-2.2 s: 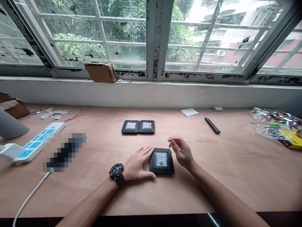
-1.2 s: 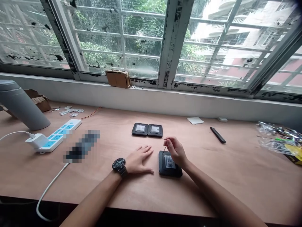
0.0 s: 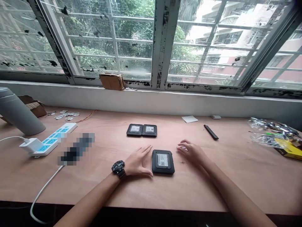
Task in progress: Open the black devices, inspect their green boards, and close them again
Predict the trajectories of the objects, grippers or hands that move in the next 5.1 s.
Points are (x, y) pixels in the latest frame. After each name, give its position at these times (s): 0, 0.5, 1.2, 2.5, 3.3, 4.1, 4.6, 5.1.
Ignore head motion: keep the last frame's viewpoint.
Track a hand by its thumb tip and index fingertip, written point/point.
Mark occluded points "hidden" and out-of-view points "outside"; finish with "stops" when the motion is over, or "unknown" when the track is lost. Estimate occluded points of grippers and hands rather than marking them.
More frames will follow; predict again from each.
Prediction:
black device with green circuit board: (163, 165) (162, 160) (160, 161) (145, 160) (146, 159) (147, 159) (158, 158) (157, 160)
black device cover with label: (163, 161) (162, 157) (160, 157) (167, 151) (169, 158) (170, 158) (187, 150) (155, 155)
small red-handled screwdriver: (182, 147) (189, 147) stops
left hand: (153, 177)/(153, 146) (160, 175)/(158, 143) (157, 172)/(154, 143) (142, 172)/(138, 153) (135, 175)/(133, 154) (137, 169)/(142, 144) (146, 167)/(149, 144) (140, 150)/(141, 147)
right hand: (179, 148)/(177, 148) (165, 152)/(166, 149) (155, 153)/(163, 149) (173, 152)/(172, 152) (179, 157)/(176, 158) (177, 170)/(174, 144) (192, 143)/(181, 133) (147, 167)/(143, 146)

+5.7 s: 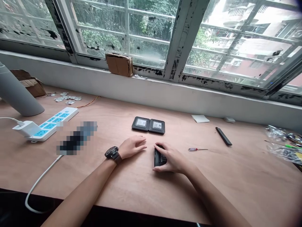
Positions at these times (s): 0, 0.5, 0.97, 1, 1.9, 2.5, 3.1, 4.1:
left hand: (147, 147)/(148, 142) (147, 147)/(148, 143) (147, 146)/(145, 146) (147, 146)/(145, 146) (145, 146)/(146, 142) (145, 145)/(146, 140) (162, 171)/(163, 164) (153, 162)/(161, 159)
right hand: (155, 172)/(153, 146) (156, 175)/(152, 148) (157, 176)/(152, 149) (157, 176)/(152, 150) (161, 178)/(154, 150) (160, 179)/(155, 147) (170, 170)/(171, 144) (168, 168)/(170, 143)

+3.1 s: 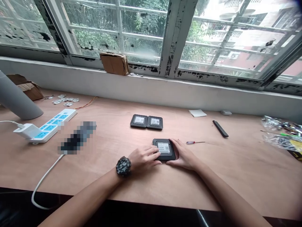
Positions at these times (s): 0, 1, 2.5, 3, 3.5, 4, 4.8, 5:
black device with green circuit board: (164, 151) (164, 149) (168, 156) (168, 156) (168, 156) (168, 156) (159, 153) (141, 151)
black device cover with label: (164, 148) (164, 146) (168, 152) (168, 152) (168, 152) (168, 152) (159, 151) (141, 148)
small red-handled screwdriver: (194, 143) (194, 143) (182, 140) (179, 140) (167, 138) (165, 138) (183, 141) hidden
left hand: (160, 164)/(161, 157) (152, 157)/(160, 154) (155, 154)/(159, 142) (151, 149)/(154, 144) (148, 145)/(150, 143) (147, 144)/(149, 142) (168, 171)/(167, 153) (152, 161)/(147, 145)
right hand: (168, 163)/(169, 138) (166, 161)/(168, 137) (186, 138)/(183, 133) (181, 139)/(176, 135) (171, 132)/(169, 130) (166, 135)/(164, 134) (175, 143)/(174, 143) (176, 143)/(175, 144)

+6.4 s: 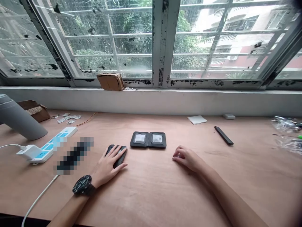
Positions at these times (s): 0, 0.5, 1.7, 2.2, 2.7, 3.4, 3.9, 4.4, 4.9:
black device with green circuit board: (116, 156) (125, 140) (128, 137) (138, 137) stops
black device cover with label: (116, 153) (125, 138) (128, 135) (138, 135) stops
small red-handled screwdriver: hidden hidden (186, 160) (186, 160) (186, 160) (183, 152) (181, 147) (178, 154) (173, 154)
black device with white label: (140, 139) (140, 139) (144, 138) (154, 138) stops
black device with green circuit board: (158, 141) (158, 141) (160, 162) (160, 174) (161, 174) (161, 174) (160, 173) (165, 174) (166, 173)
black device cover with label: (158, 139) (158, 139) (160, 158) (160, 170) (160, 171) (161, 170) (159, 170) (164, 171) (165, 170)
left hand: (125, 163)/(126, 148) (134, 147)/(133, 133) (136, 145)/(138, 138) (146, 144)/(148, 138) (149, 145)/(150, 138) (156, 169)/(154, 159) (157, 171)/(156, 161) (157, 176)/(159, 158) (157, 176)/(159, 157)
right hand: (174, 158)/(175, 160) (177, 158)/(177, 158) (163, 177)/(156, 163) (165, 195)/(157, 175) (175, 178)/(168, 164) (176, 154)/(175, 155) (181, 148)/(180, 147) (185, 150)/(184, 149) (176, 153)/(175, 151)

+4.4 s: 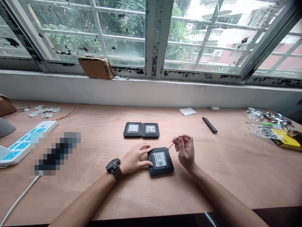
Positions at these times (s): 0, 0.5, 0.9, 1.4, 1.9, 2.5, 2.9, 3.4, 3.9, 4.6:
small red-handled screwdriver: (174, 143) (169, 143) (167, 145) (156, 146) (152, 147) (179, 145) (184, 143) stops
black device with green circuit board: (160, 163) (161, 162) (161, 163) (161, 163) (161, 163) (161, 163) (159, 162) (158, 160) (159, 161) (150, 161)
black device cover with label: (160, 160) (161, 159) (160, 160) (160, 160) (160, 160) (160, 160) (159, 159) (157, 158) (158, 158) (164, 153)
left hand: (153, 165)/(155, 148) (153, 165)/(155, 148) (148, 162)/(149, 146) (146, 157)/(147, 147) (145, 155)/(146, 148) (154, 172)/(154, 145) (158, 177)/(157, 146) (157, 177)/(154, 142) (156, 176)/(151, 142) (153, 179)/(147, 146)
right hand: (180, 139)/(180, 139) (172, 143)/(171, 140) (170, 141)/(165, 141) (158, 140)/(155, 141) (155, 141)/(149, 139) (175, 145)/(174, 143) (165, 152)/(164, 148) (157, 148)/(164, 147) (152, 149)/(161, 148) (162, 148)/(170, 147)

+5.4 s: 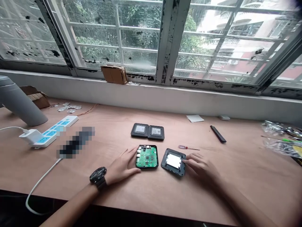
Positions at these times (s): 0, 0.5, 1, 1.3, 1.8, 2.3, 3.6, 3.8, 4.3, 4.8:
black device with green circuit board: (147, 157) (148, 157) (149, 157) (161, 161) (160, 164) (159, 162) stops
black device cover with label: (174, 162) (171, 160) (176, 161) (192, 161) (160, 160) (159, 159) (160, 158) stops
left hand: (141, 170)/(141, 146) (137, 172)/(139, 150) (138, 169)/(142, 143) (151, 173)/(156, 147) (143, 153)/(145, 143) (143, 152)/(145, 143) (142, 152)/(144, 143) (145, 155)/(149, 152) (152, 175)/(162, 173) (149, 170)/(157, 168)
right hand: (189, 163)/(183, 164) (186, 168)/(183, 150) (183, 174)/(182, 147) (197, 165)/(195, 140) (153, 176)/(150, 148) (150, 173)/(150, 148) (157, 178)/(154, 148) (167, 183)/(165, 149) (166, 179)/(163, 152) (170, 166)/(165, 152)

